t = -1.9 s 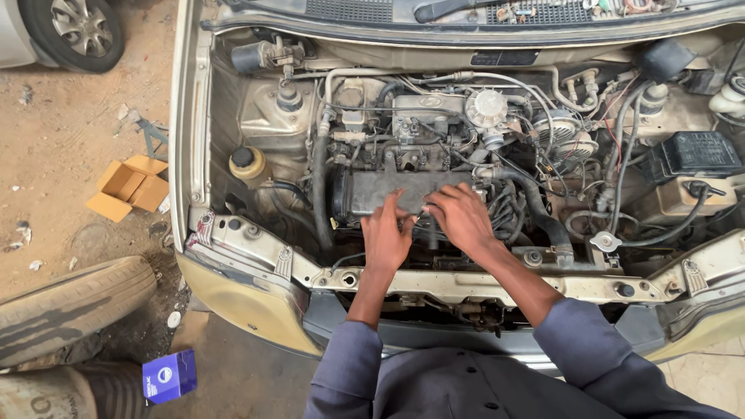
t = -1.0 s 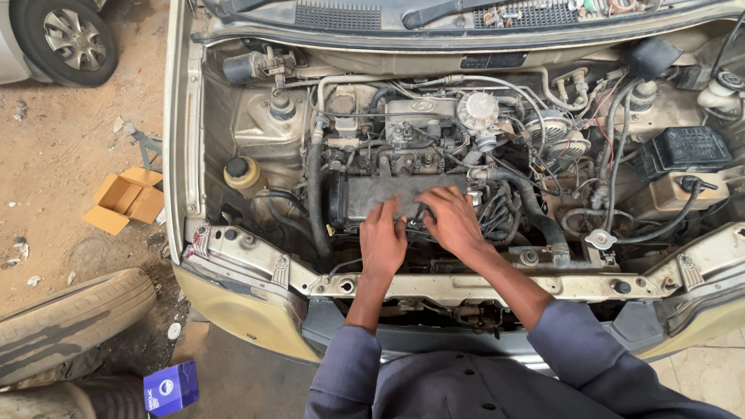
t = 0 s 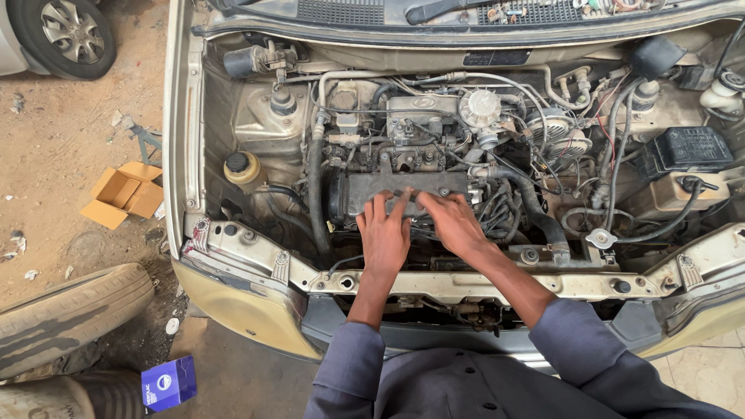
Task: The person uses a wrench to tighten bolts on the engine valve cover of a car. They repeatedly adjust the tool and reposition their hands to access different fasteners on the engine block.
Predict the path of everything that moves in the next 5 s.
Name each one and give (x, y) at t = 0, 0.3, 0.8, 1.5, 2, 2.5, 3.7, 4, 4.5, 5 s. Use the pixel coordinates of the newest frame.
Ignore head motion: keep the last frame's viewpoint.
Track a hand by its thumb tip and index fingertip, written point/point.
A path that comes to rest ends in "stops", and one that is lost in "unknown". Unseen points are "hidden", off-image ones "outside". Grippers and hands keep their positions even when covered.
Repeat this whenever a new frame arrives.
left hand: (408, 224)/(406, 191) (399, 215)/(395, 201) (405, 212)/(395, 207) (410, 217)/(401, 219) (410, 219)/(402, 194) (411, 221)/(403, 198) (404, 221)/(397, 207) (403, 218)/(400, 212) (406, 216)/(405, 213) (405, 216)/(402, 199)
right hand: (436, 213)/(424, 206) (426, 211)/(432, 198) (418, 210)/(418, 193) (421, 209)/(420, 197) (438, 209)/(429, 195) (416, 208)/(421, 190) (429, 212)/(413, 197) (432, 209)/(418, 200) (421, 209)/(421, 195) (428, 208)/(423, 198)

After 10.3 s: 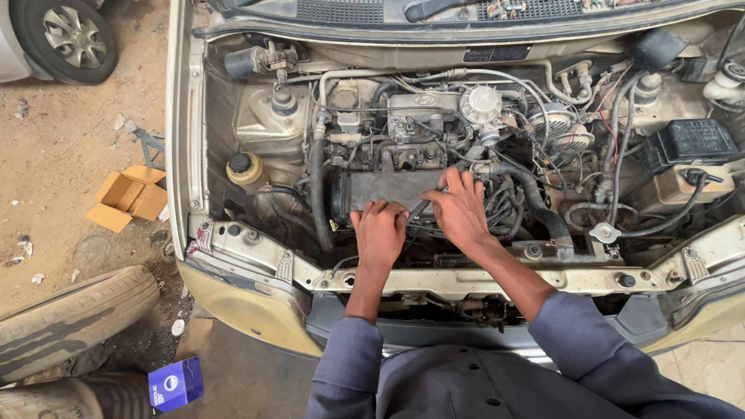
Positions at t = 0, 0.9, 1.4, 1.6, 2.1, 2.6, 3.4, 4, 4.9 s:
dark metal wrench handle: (419, 207) (412, 204) (412, 198) (412, 199) (416, 206) (413, 202) (413, 191) (424, 205) (555, 190)
long shiny socket extension bar: hidden (414, 216) (416, 217) (415, 216) hidden hidden (413, 214) (402, 218) (467, 223)
left hand: (405, 214)/(403, 212) (402, 215)/(400, 205) (402, 210)/(394, 190) (401, 213)/(398, 198) (405, 212)/(401, 206) (401, 215)/(397, 206) (404, 214)/(398, 192) (397, 220)/(392, 207) (429, 243)/(423, 213)
right hand: (439, 204)/(422, 195) (431, 204)/(422, 194) (439, 195)/(422, 182) (438, 202)/(424, 190) (419, 203)/(427, 191) (437, 199)/(426, 189) (432, 200)/(419, 184) (439, 194)/(430, 184) (549, 213)/(541, 207)

